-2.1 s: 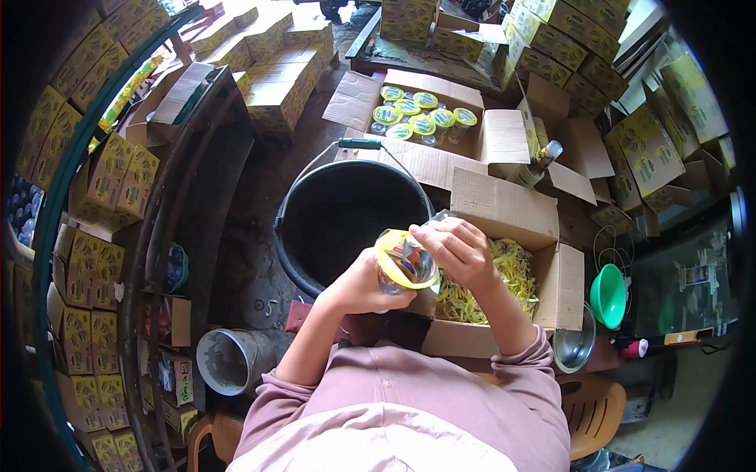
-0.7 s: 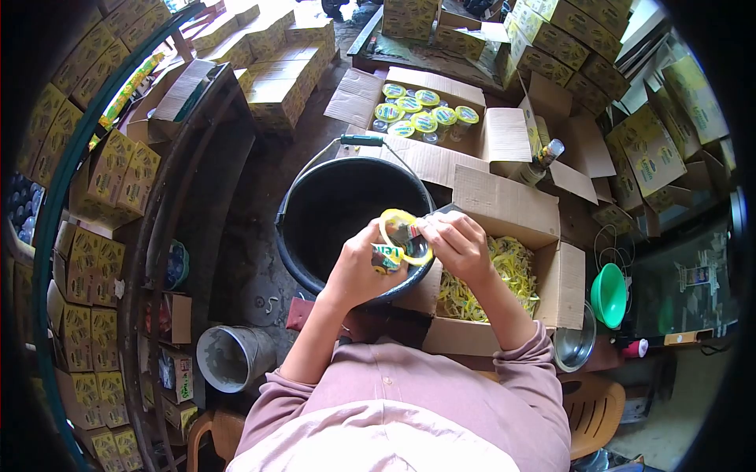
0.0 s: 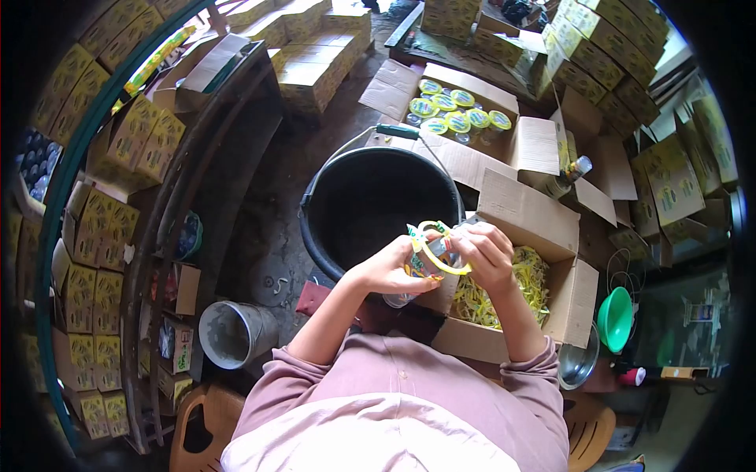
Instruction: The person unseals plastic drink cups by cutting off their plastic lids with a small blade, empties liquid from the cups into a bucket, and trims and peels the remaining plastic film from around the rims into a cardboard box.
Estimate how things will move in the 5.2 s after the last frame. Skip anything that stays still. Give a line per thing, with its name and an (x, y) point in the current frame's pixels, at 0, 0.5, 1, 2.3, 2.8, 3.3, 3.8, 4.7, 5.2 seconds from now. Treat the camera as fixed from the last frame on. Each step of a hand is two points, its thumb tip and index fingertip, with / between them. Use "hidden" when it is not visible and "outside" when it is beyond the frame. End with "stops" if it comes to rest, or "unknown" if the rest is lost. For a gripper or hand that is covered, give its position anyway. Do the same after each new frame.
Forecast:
clear plastic cup with yellow rim: (421, 264) (412, 281) (411, 277) (443, 216) (435, 215) (432, 233) (434, 250) (441, 253) (442, 258)
small metal blade: (458, 229) (448, 227) (466, 224) (475, 238) (517, 263) (524, 260) (461, 237) (464, 233) (473, 249)
yellow and green lid film: (425, 231) (425, 222) (446, 231) (463, 233) (506, 260) hidden hidden hidden hidden
left hand: (434, 286)/(450, 235) (410, 294)/(443, 289) (394, 285)/(444, 283) (441, 239)/(430, 197) (439, 237)/(418, 198) (445, 261)/(429, 208) (430, 276)/(445, 218) (447, 291)/(459, 231) (446, 294)/(463, 235)
right hand: (458, 246)/(456, 236) (440, 252)/(442, 239) (465, 231)/(466, 232) (465, 260)/(468, 228) (507, 276)/(521, 260) (525, 266)/(528, 257) (487, 244)/(479, 237) (476, 235)/(477, 231) (495, 252)/(490, 246)

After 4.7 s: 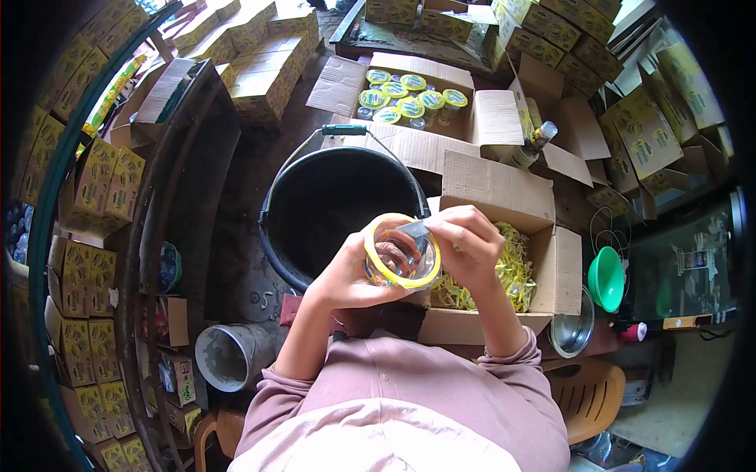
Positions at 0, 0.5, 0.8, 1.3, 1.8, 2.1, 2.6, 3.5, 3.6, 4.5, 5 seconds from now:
clear plastic cup with yellow rim: (397, 254) (397, 259) (402, 264) (406, 272) (406, 279) (406, 279) (416, 270) (398, 293) (396, 290) (370, 236) (367, 238)
small metal blade: (418, 228) (431, 243) (429, 248) (426, 257) (434, 261) (431, 259) (486, 232) (464, 272) (475, 274) (486, 237) (427, 249)
left hand: (409, 292)/(413, 227) (407, 296)/(417, 230) (408, 301)/(422, 240) (410, 308)/(427, 245) (412, 318)/(427, 250) (411, 318)/(425, 251) (415, 313)/(437, 250) (385, 320)/(421, 270) (387, 314)/(418, 265) (382, 258)/(355, 209) (396, 267)/(346, 211)
right hand: (433, 228)/(431, 224) (456, 242)/(448, 238) (450, 257)/(447, 244) (443, 262)/(442, 249) (454, 257)/(451, 253) (443, 254)/(442, 248) (484, 234)/(489, 229) (460, 299)/(461, 280) (471, 296)/(472, 275) (482, 252)/(486, 239) (420, 263)/(433, 253)

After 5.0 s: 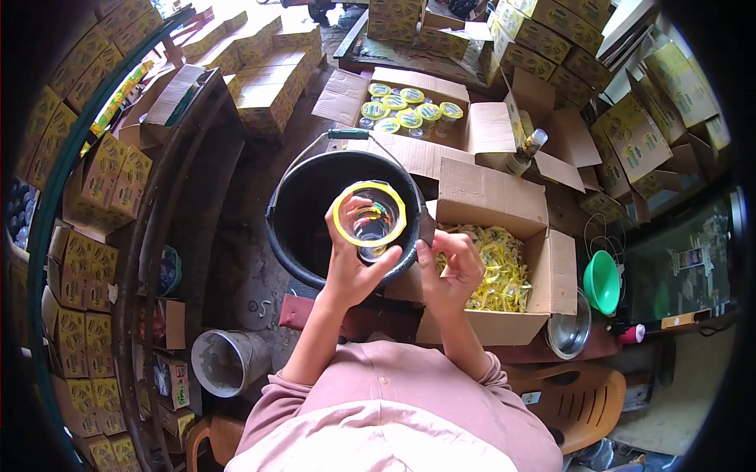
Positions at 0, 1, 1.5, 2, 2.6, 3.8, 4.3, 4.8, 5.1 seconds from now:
clear plastic cup with yellow rim: (371, 221) (379, 222) (379, 222) (376, 221) (377, 222) (379, 229) (384, 235) stops
small metal blade: (425, 230) (420, 232) (416, 228) (417, 211) (418, 212) (419, 216) (419, 215) (424, 217) (423, 220)
left hand: (397, 248)/(352, 195) (396, 244)/(362, 199) (403, 243)/(366, 209) (398, 239)/(374, 204) (397, 244)/(365, 203) (398, 255)/(365, 208) (400, 265)/(374, 213) (406, 266)/(376, 204) (405, 268)/(381, 209)
right hand: (419, 244)/(431, 233) (414, 242)/(423, 238) (409, 240)/(417, 235) (410, 224)/(418, 217) (413, 227)/(421, 221) (421, 227)/(424, 220) (423, 226)/(423, 215) (423, 232)/(429, 223) (420, 234)/(426, 228)

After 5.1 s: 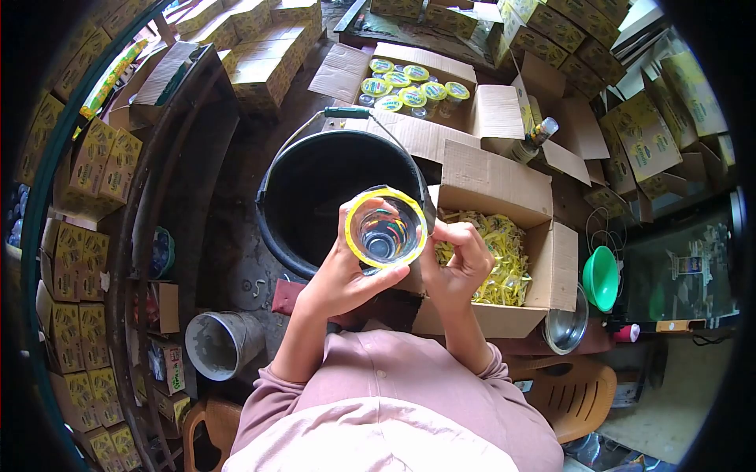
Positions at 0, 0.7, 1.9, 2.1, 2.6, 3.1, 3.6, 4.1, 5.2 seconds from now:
clear plastic cup with yellow rim: (384, 234) (381, 234) (378, 238) (379, 239) (378, 239) (378, 237) (378, 242) (378, 244) (384, 251)
small metal blade: (429, 216) (422, 214) (416, 217) (410, 226) (417, 217) (426, 220) (422, 225) (413, 235) (417, 237)
left hand: (407, 269)/(381, 202) (399, 270)/(382, 204) (392, 273)/(378, 205) (395, 278)/(376, 203) (396, 276)/(371, 201) (398, 272)/(375, 198) (397, 280)/(379, 206) (394, 286)/(378, 204) (397, 294)/(384, 208)
right hand: (424, 232)/(432, 226) (425, 226)/(429, 222) (424, 231)/(425, 224) (433, 237)/(427, 228) (420, 236)/(423, 227) (425, 238)/(432, 234) (423, 238)/(428, 235) (435, 243)/(430, 241) (430, 242)/(428, 241)

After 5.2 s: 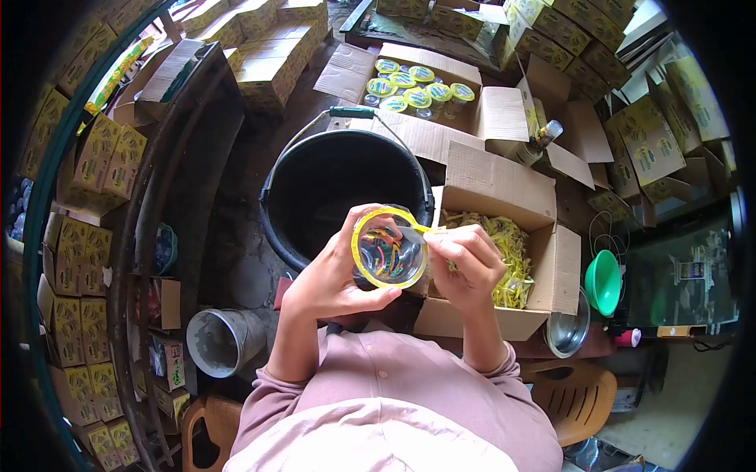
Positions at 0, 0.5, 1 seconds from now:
small metal blade: (419, 237) (417, 247) (438, 232)
left hand: (399, 293)/(388, 208) (401, 307)/(394, 218) (410, 280)/(399, 214)

